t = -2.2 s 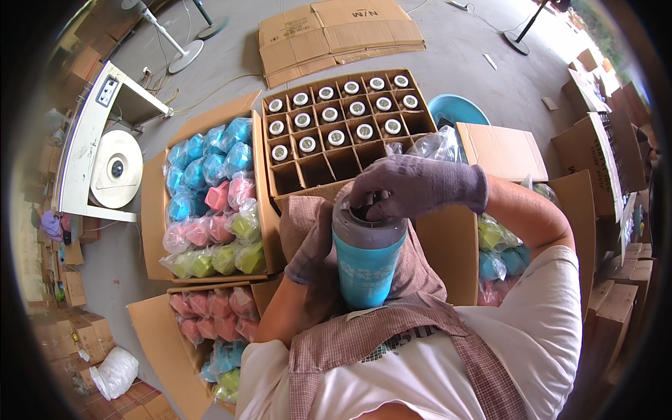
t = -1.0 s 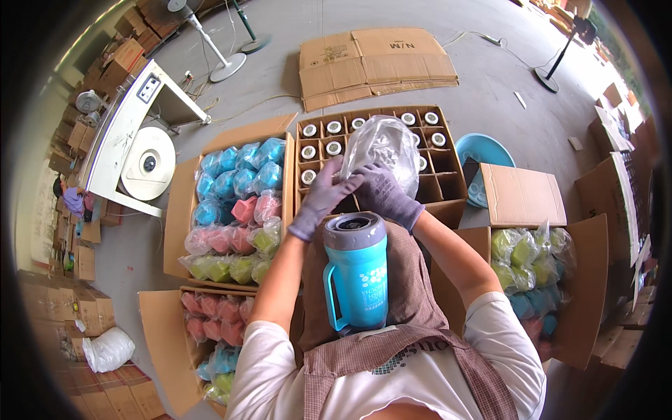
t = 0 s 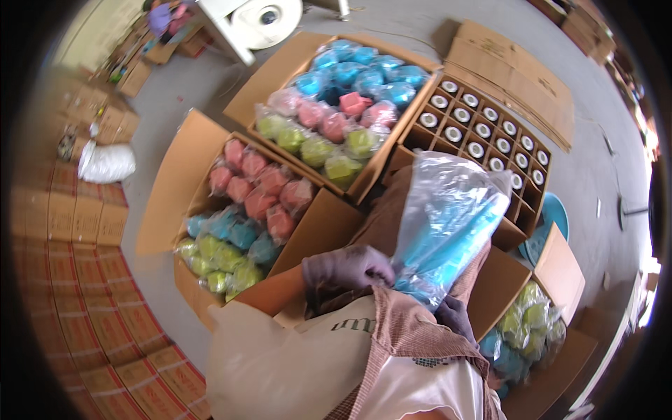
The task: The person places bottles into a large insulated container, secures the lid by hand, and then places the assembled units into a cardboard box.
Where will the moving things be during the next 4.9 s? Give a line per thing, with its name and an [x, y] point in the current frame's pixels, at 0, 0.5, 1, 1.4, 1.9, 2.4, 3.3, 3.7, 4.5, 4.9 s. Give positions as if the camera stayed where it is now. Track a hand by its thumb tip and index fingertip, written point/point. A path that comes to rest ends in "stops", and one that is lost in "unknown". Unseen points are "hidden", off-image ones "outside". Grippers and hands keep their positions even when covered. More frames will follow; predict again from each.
blue thermos flask: [443, 241] [401, 214] [181, 207] [204, 209] [221, 197] stops
clear plastic bag: [452, 220] [410, 187] [185, 200] [205, 222] hidden hidden hidden hidden hidden hidden
pink thermos flask: [220, 178] [220, 178] [220, 178] [220, 178] [225, 179] [223, 196] [229, 162] [433, 218] [466, 226] [454, 218]
grey thermos base cap: hidden hidden hidden hidden hidden hidden [256, 112] [459, 151] [481, 182] [472, 189]
clear plastic bag: hidden [220, 179] [220, 179] [220, 179] [224, 178] [223, 196] [233, 150] [439, 200] [432, 250] [432, 250]
left hand: [385, 281]/[391, 272] [388, 230]/[385, 213] [189, 217]/[185, 212] [235, 210]/[234, 202] [228, 184]/[226, 180] [237, 179]/[234, 179] [195, 183]/[194, 173] [409, 187]/[419, 177] [425, 117]/[435, 121] [463, 169]/[465, 162]
right hand: [435, 298]/[428, 305] [432, 291]/[428, 300] [473, 209]/[467, 212] [480, 210]/[479, 215] [482, 201]/[482, 211] [483, 207]/[486, 218] [458, 180]/[459, 174] [467, 190]/[499, 139] [495, 203]/[513, 179] [489, 188]/[490, 168]

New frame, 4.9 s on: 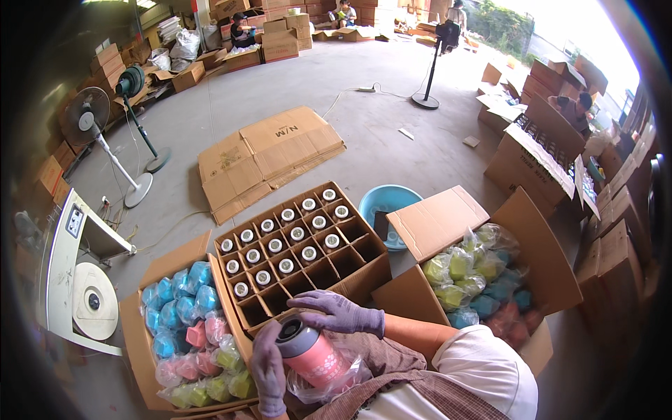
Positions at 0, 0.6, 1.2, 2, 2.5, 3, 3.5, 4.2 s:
grey thermos base cap: [295, 336] [295, 332] [296, 331] [277, 321] [284, 324] [256, 286] [225, 296] [251, 312]
silver glass liner bottle: [332, 240] [332, 240] [332, 240] [329, 240] [334, 246] [321, 230] [268, 279] [296, 338]
left hand: [273, 342]/[274, 322] [258, 349]/[271, 324] [263, 356]/[266, 329] [267, 327]/[256, 320] [262, 331]/[256, 322] [258, 290]/[276, 283] [266, 296]/[260, 280] [231, 316]/[244, 300]
right hand: [302, 323]/[289, 304] [302, 339]/[289, 310] [314, 327]/[303, 301] [316, 248]/[315, 238] [331, 251]/[330, 240] [320, 234]/[312, 215] [297, 316]/[269, 303] [298, 344]/[289, 334]

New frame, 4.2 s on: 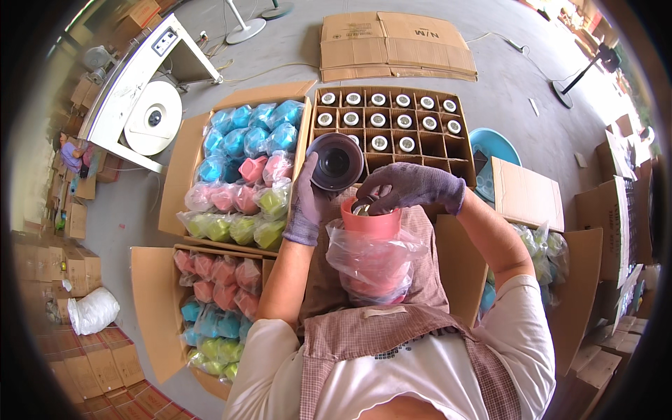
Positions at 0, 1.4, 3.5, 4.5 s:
grey thermos base cap: [335, 162] [371, 172] [354, 199] [352, 198]
left hand: [312, 155]/[333, 148] [341, 188]/[357, 151] [340, 173]/[345, 158] [350, 172]/[358, 165]
right hand: [368, 215]/[362, 201] [396, 174]/[387, 163] [385, 200]/[375, 171] [362, 229]/[354, 186]

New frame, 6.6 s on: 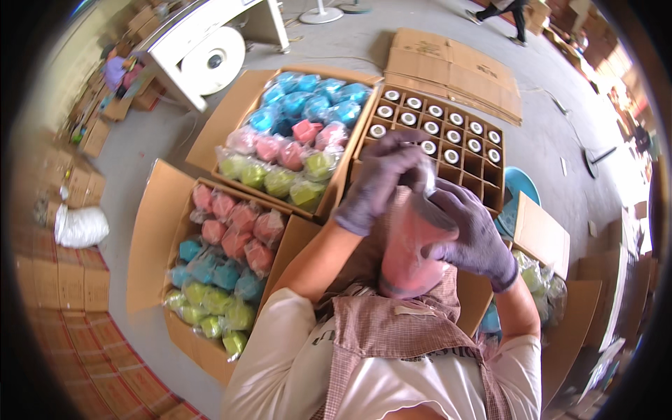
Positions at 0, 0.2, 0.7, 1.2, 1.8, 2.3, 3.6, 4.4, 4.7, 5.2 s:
pink thermos flask: [415, 247] [415, 257] [423, 255] [273, 120] [271, 146] [280, 124] stops
grey thermos base cap: [433, 199] [457, 221] [482, 225] [306, 94] hidden hidden hidden hidden hidden hidden
clear plastic bag: [415, 236] [427, 248] [442, 246] [278, 113] [270, 145] [280, 124] stops
blue thermos flask: [262, 120] [262, 120] [262, 120] [262, 120] [262, 120] [263, 122] [264, 72] [415, 223] [434, 210] [428, 213]
grey thermos base cap: hidden hidden hidden hidden hidden hidden hidden [423, 181] [442, 170] [421, 163]
clear plastic bag: [262, 120] [262, 120] [262, 120] [262, 120] [262, 120] [263, 119] [268, 83] [398, 261] stops
left hand: [416, 155]/[425, 141] [414, 191]/[419, 161] [399, 240]/[412, 232] [262, 136]/[256, 133] [297, 141]/[295, 140] [259, 114]/[259, 116] [247, 90]/[239, 80] [387, 289]/[384, 243] [375, 129]/[382, 128] [388, 140]/[401, 141]
right hand: [421, 246]/[431, 192] [460, 242]/[463, 234] [508, 248]/[503, 231] [444, 135]/[433, 140] [427, 169]/[424, 170] [430, 168]/[429, 169] [408, 144]/[397, 149] [410, 297]/[413, 277] [460, 189]/[471, 171] [420, 169]/[426, 145]

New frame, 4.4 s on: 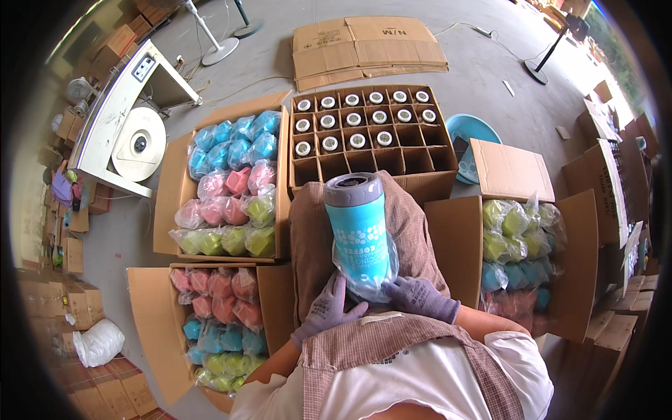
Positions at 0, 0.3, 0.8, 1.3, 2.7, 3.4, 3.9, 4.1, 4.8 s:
blue thermos flask: [359, 236] [360, 229] [356, 232] [355, 247] [354, 224] [351, 224] [351, 233] [359, 231] [359, 231]
grey thermos base cap: [353, 189] [352, 185] [331, 185] hidden [348, 168] [340, 161] [340, 151] [343, 151] [322, 141]
left hand: [363, 304]/[343, 263] [283, 164]/[292, 157] [298, 170]/[315, 161] [308, 161]/[338, 160] [300, 177]/[309, 163] [361, 201]/[321, 143] [351, 192]/[322, 144] [343, 182]/[322, 148] [310, 146]/[330, 145]
right hand: [390, 300]/[385, 280] [379, 196]/[385, 170] [330, 194]/[331, 162] [322, 206]/[324, 170] [377, 174]/[369, 153] [369, 149]/[340, 153] [367, 138]/[337, 146] [365, 124]/[340, 135] [380, 149]/[383, 137]

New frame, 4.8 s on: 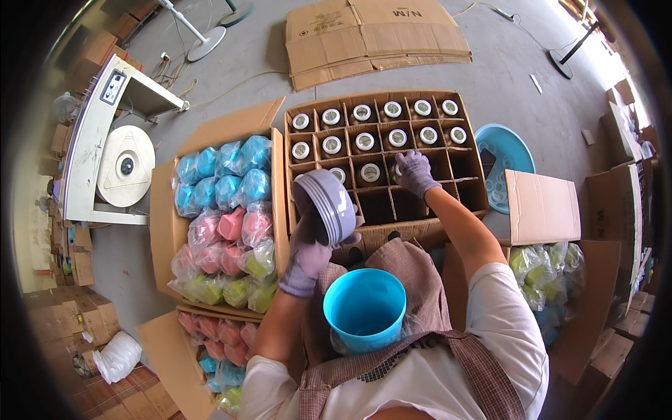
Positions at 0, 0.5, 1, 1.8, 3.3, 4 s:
blue thermos flask: [364, 310] [364, 310] [364, 310] [364, 310] [373, 330] [375, 330]
grey thermos base cap: [324, 207] [329, 158] [285, 248] [323, 238] [366, 308] [373, 305]
silver glass liner bottle: [401, 169] [382, 170] [363, 256] [367, 303] hidden hidden
left hand: [309, 207]/[336, 199] [359, 181]/[369, 164] [330, 255]/[348, 236] [291, 239]/[307, 220] [358, 327]/[356, 289] [317, 295]/[336, 257]
right hand: [396, 174]/[401, 159] [388, 223]/[373, 203] [365, 245]/[357, 180] [353, 315]/[364, 288] [389, 323]/[374, 277] [397, 299]/[388, 267]

